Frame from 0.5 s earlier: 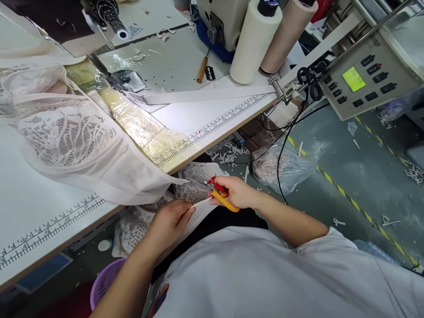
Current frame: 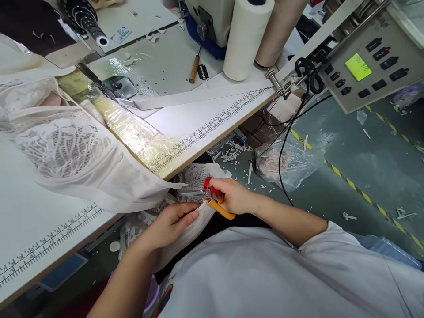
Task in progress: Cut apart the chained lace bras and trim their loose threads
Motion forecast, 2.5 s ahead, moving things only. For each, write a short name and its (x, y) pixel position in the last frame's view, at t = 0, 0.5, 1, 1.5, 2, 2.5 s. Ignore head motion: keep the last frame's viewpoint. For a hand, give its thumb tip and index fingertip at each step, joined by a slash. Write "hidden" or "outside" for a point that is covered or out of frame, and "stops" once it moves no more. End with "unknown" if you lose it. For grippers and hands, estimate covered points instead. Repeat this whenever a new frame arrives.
red and orange handled scissors: (212, 196) (211, 187) (214, 189) (211, 206) (213, 208) (215, 207)
left hand: (200, 213)/(204, 220) (197, 208)/(199, 217) (195, 207)/(201, 209) (178, 216)/(181, 221) (179, 214)/(180, 219) (180, 215)/(183, 220)
right hand: (206, 208)/(207, 200) (203, 204)/(209, 192) (207, 214)/(218, 195) (211, 233)/(220, 208) (211, 232)/(222, 209) (212, 224)/(227, 210)

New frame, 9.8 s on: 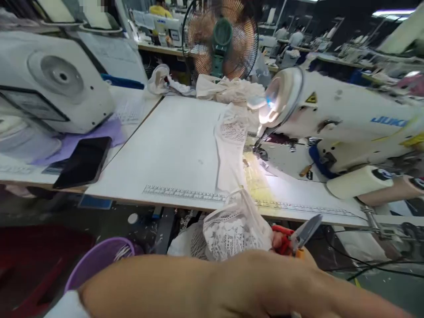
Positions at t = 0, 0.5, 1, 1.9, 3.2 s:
red and orange handled scissors: hidden (254, 257) (247, 233) (255, 227) (246, 223)
pale pink lace bra: hidden hidden (215, 257) (255, 267) (245, 270)

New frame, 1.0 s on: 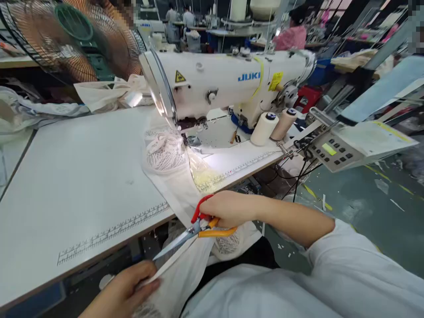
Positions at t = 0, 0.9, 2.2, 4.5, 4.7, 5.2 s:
red and orange handled scissors: (199, 226) (198, 218) (186, 222) (208, 236) (249, 214) (211, 248)
pale pink lace bra: (189, 265) (212, 252) (207, 260) (199, 266) (207, 249) (206, 267)
left hand: (159, 280)/(145, 301) (202, 242)/(198, 257) (195, 240)/(194, 243) (197, 252)/(202, 259) (183, 254)/(185, 257) (200, 253)/(205, 259)
right hand: (213, 224)/(210, 227) (207, 227)/(214, 218) (197, 237)/(205, 224) (209, 257)/(203, 242) (238, 224)/(240, 219) (218, 250)/(220, 248)

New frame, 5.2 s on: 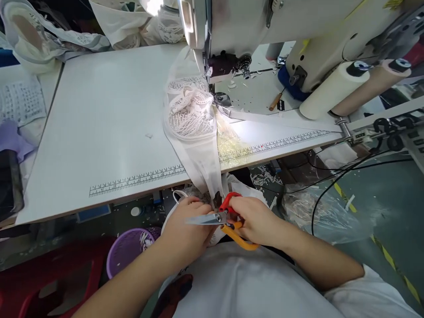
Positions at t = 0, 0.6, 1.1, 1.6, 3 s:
red and orange handled scissors: (224, 219) (238, 220) (266, 206) (263, 198) (256, 212)
pale pink lace bra: (215, 234) (202, 224) (236, 229) (241, 227) (227, 226)
left hand: (211, 219)/(215, 225) (172, 223)/(179, 221) (227, 219)/(232, 191) (232, 210)/(233, 186) (234, 202)/(224, 209)
right hand: (230, 223)/(234, 222) (247, 227)/(245, 223) (240, 218)/(245, 206) (237, 206)/(244, 202) (252, 237)/(266, 223)

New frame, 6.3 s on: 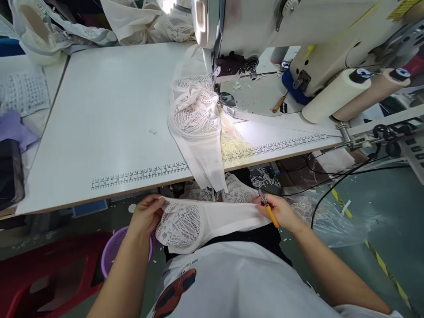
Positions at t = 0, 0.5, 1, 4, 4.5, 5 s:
red and orange handled scissors: (267, 206) (270, 203) (260, 200) (249, 199) (176, 250) (195, 210)
pale pink lace bra: (202, 223) (197, 218) (210, 219) (154, 238) hidden hidden
pale pink lace bra: (196, 117) (196, 117) (196, 117) (194, 203) hidden hidden
right hand: (256, 206)/(258, 208) (258, 201)/(259, 202) (254, 200)/(255, 202) (229, 203)/(238, 200) (185, 274)/(188, 267) (208, 215)/(205, 213)

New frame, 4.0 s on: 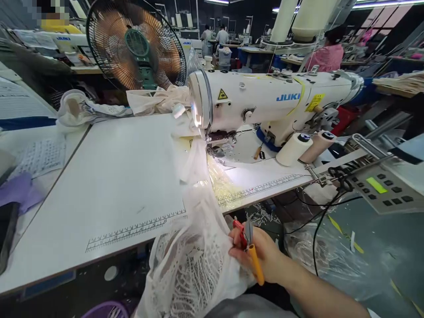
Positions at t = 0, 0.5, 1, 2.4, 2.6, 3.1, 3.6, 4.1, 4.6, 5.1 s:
red and orange handled scissors: (249, 245) outside (198, 264) (187, 257) (187, 259) (224, 250) (228, 286) (226, 286) (245, 263) (265, 239)
pale pink lace bra: (195, 256) hidden hidden (207, 288) (206, 290) (200, 289) (203, 289) (200, 294) (217, 296) (217, 270)
right hand: (231, 252)/(239, 248) outside (212, 269)/(209, 266) (208, 263)/(211, 253) (207, 263)/(210, 256) (216, 301)/(228, 262) outside/(244, 301) outside/(242, 301) (228, 285)/(234, 271) (257, 245)/(259, 243)

